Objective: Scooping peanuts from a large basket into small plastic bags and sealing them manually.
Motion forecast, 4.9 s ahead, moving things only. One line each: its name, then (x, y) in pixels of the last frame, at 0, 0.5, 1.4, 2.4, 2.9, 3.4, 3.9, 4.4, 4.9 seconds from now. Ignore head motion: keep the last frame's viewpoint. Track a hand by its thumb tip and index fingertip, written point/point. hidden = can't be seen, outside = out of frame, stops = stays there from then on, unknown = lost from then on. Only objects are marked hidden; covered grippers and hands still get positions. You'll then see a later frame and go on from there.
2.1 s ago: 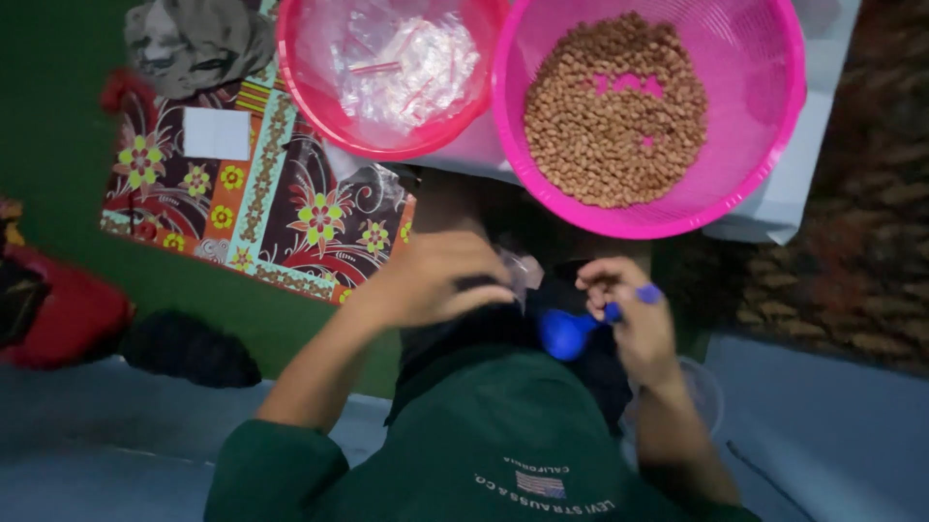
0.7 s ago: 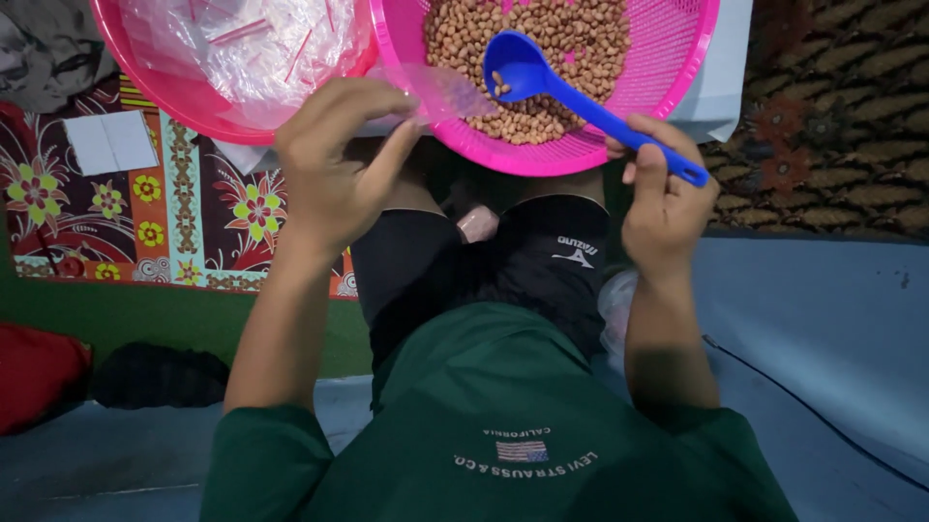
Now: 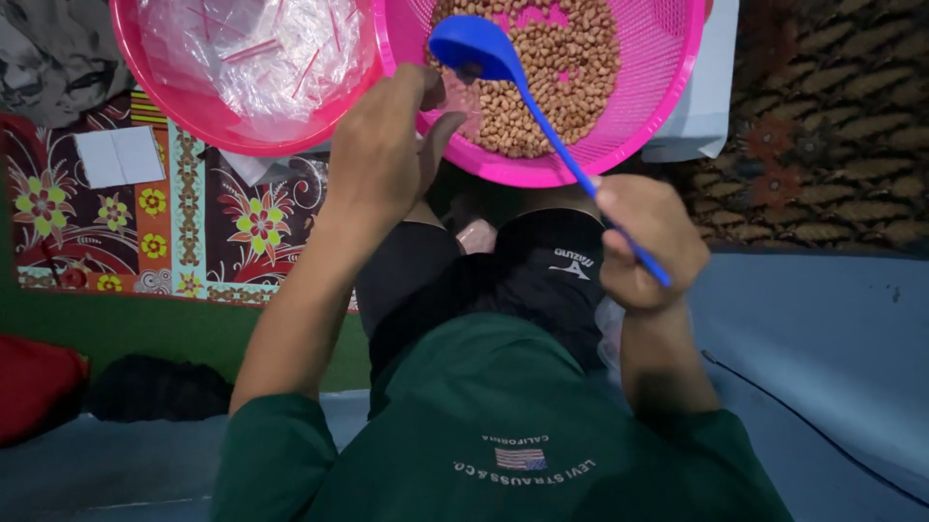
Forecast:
blue plastic ladle: (546, 130) (673, 229) (605, 260) (584, 255) (577, 254) (575, 254) (574, 250) (571, 249) (595, 224)
small clear zip bag: (459, 101) (461, 112) (522, 236) (517, 235) (518, 236) (512, 236) (516, 234) (511, 238) hidden
left hand: (456, 114)/(434, 81) (459, 125)/(452, 117) (517, 237)/(527, 215) (513, 232)/(517, 230) (516, 240)/(519, 238) (517, 242)/(519, 228) (515, 233)/(516, 232) (512, 241)/(507, 237) outside
right hand: (603, 228)/(600, 199) (804, 374)/(773, 306) (539, 231)/(544, 232) (525, 233)/(530, 234) (528, 232)/(530, 235) (530, 226)/(532, 234) (529, 225)/(526, 232) (525, 230)/(526, 241) (550, 228)/(552, 215)

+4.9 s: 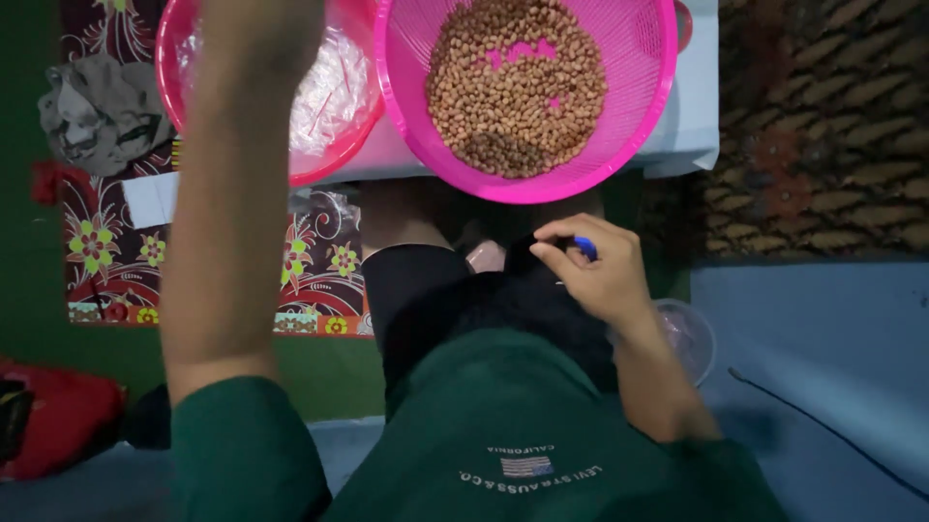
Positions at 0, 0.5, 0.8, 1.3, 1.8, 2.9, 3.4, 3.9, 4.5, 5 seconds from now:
blue plastic ladle: (584, 246) (573, 250) (562, 252) (557, 254) (554, 257) (561, 264) (563, 282) (550, 284) (558, 265) (596, 276)
small clear zip bag: hidden hidden hidden hidden hidden (314, 122) (527, 216) (473, 241) (498, 243) (495, 250)
left hand: (410, 41)/(405, 14) (304, 55)/(301, 37) (319, 121)/(299, 110) (305, 121)/(299, 120) (306, 115)/(306, 116) (326, 124)/(326, 114) (492, 257)/(493, 256) (495, 281)/(489, 280) (490, 275)/(500, 267) (490, 270)/(497, 253)
right hand: (541, 252)/(542, 240) (532, 258)/(533, 248) (525, 264)/(524, 251) (521, 265)/(520, 253) (520, 268)/(519, 255) (521, 268)/(519, 261) (496, 282)/(516, 266) (497, 278)/(513, 276) (522, 262)/(523, 265) (553, 258)/(555, 252)

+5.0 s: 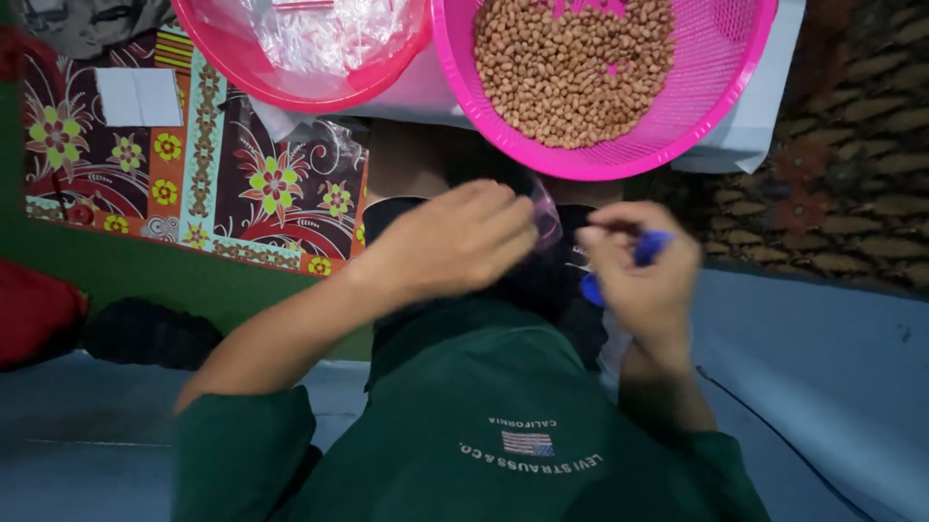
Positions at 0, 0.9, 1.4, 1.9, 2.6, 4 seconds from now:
blue plastic ladle: (633, 258) (630, 109) (629, 119) (634, 128) (659, 119) (719, 285)
small clear zip bag: (543, 215) (463, 95) (476, 103) (484, 97) (484, 88) (503, 117)
left hand: (534, 235)/(542, 218) (443, 125)/(432, 110) (464, 130)/(453, 114) (466, 126)/(461, 109) (470, 112)/(472, 97) (501, 135)/(486, 129)
right hand: (590, 233)/(593, 227) (649, 167)/(654, 141) (668, 164)/(667, 139) (687, 168)/(682, 145) (703, 173)/(702, 145) (914, 421)/(850, 355)

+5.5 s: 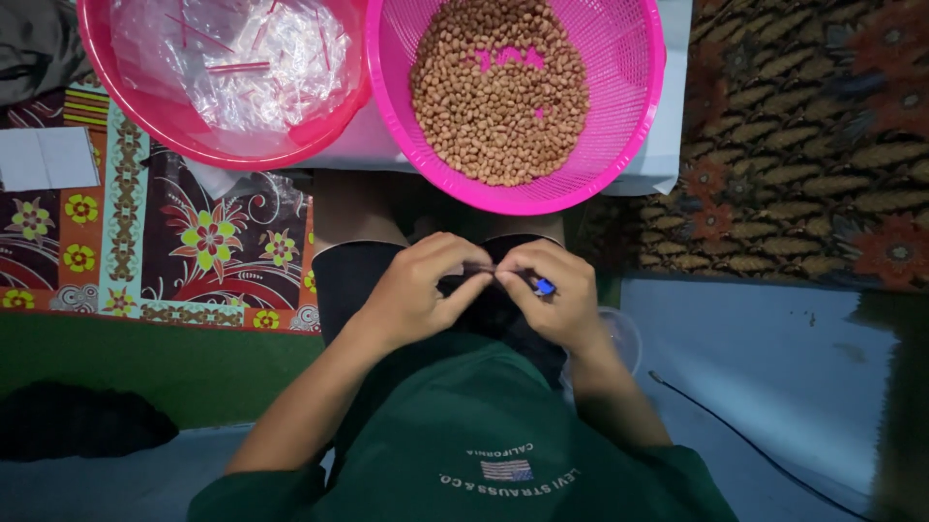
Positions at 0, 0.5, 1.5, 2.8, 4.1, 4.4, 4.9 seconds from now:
blue plastic ladle: (541, 286) (556, 286) (568, 262) (544, 267) (539, 284) (548, 278) (551, 255)
small clear zip bag: hidden hidden hidden hidden (481, 285) (487, 270) (475, 241)
left hand: (484, 273)/(490, 267) (478, 272)/(481, 271) outside (288, 64)/(289, 57) (477, 277)/(481, 267) (486, 280)/(485, 252) (461, 257)/(463, 255)
right hand: (497, 270)/(500, 270) (501, 270)/(501, 274) (520, 261)/(520, 252) (505, 276)/(502, 265) (489, 281)/(495, 271) (498, 277)/(505, 269) (503, 267)/(519, 261)

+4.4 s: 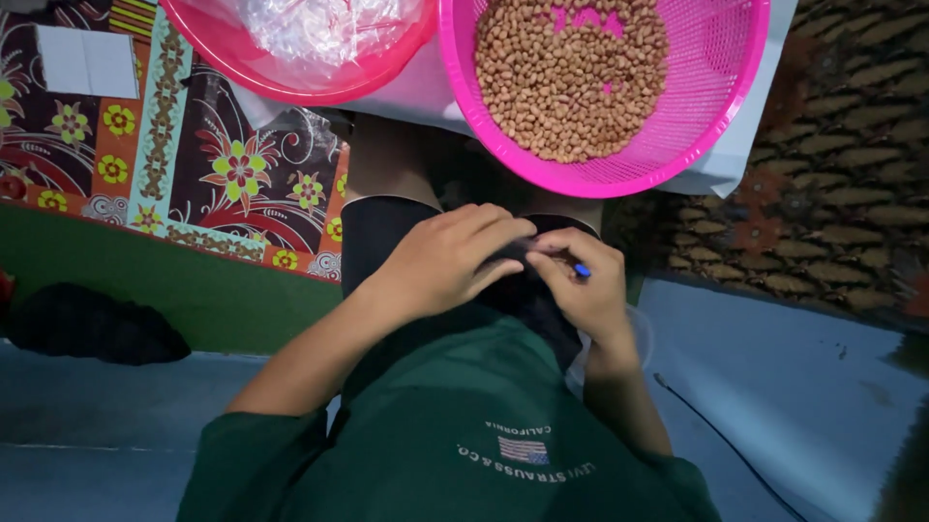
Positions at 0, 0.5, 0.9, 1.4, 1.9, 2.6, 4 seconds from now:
blue plastic ladle: (579, 270) (584, 246) (574, 262) (571, 262) (566, 261) (564, 262) (559, 238)
small clear zip bag: (520, 251) (511, 219) (522, 214) (505, 212) (501, 215) (510, 219) (525, 217)
left hand: (520, 262)/(524, 232) (494, 233)/(496, 231) (503, 247)/(507, 244) (503, 258)/(500, 255) (503, 261)/(497, 258) (499, 259)/(497, 255) (510, 243)/(515, 238)
right hand: (527, 260)/(535, 253) (532, 250)/(549, 247) (522, 251)/(530, 234) (512, 256)/(522, 241) (508, 261)/(516, 242) (507, 252)/(512, 239) (534, 236)/(538, 236)

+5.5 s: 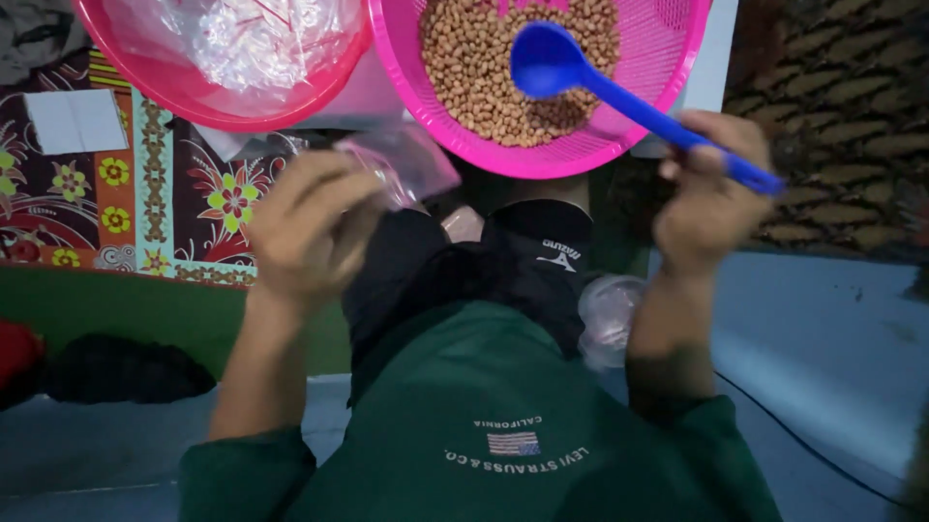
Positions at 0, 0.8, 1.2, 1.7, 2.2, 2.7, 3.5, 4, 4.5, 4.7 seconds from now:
blue plastic ladle: (631, 106) (585, 112) (585, 116) (614, 115) (607, 129) (569, 141) (582, 246) (611, 248) (577, 232) (561, 230)
small clear zip bag: (406, 164) (438, 94) (446, 105) (452, 100) (471, 104) (473, 98) (530, 177) (533, 230) (509, 221) (502, 218)
left hand: (385, 188)/(381, 176) (434, 122)/(429, 98) (446, 131)/(444, 110) (455, 121)/(450, 105) (467, 116)/(460, 73) (468, 112)/(454, 78) (529, 230)/(536, 211) (518, 233)/(523, 225) (506, 224)/(506, 222) (502, 225)/(499, 225)
right hand: (709, 149)/(693, 120) (634, 136)/(629, 122) (639, 140)/(632, 127) (675, 148)/(667, 134) (686, 220)/(683, 184) (617, 254)/(626, 222) (526, 227)/(537, 198) (546, 237)/(549, 223) (519, 225)/(524, 224) (508, 226)/(513, 226)

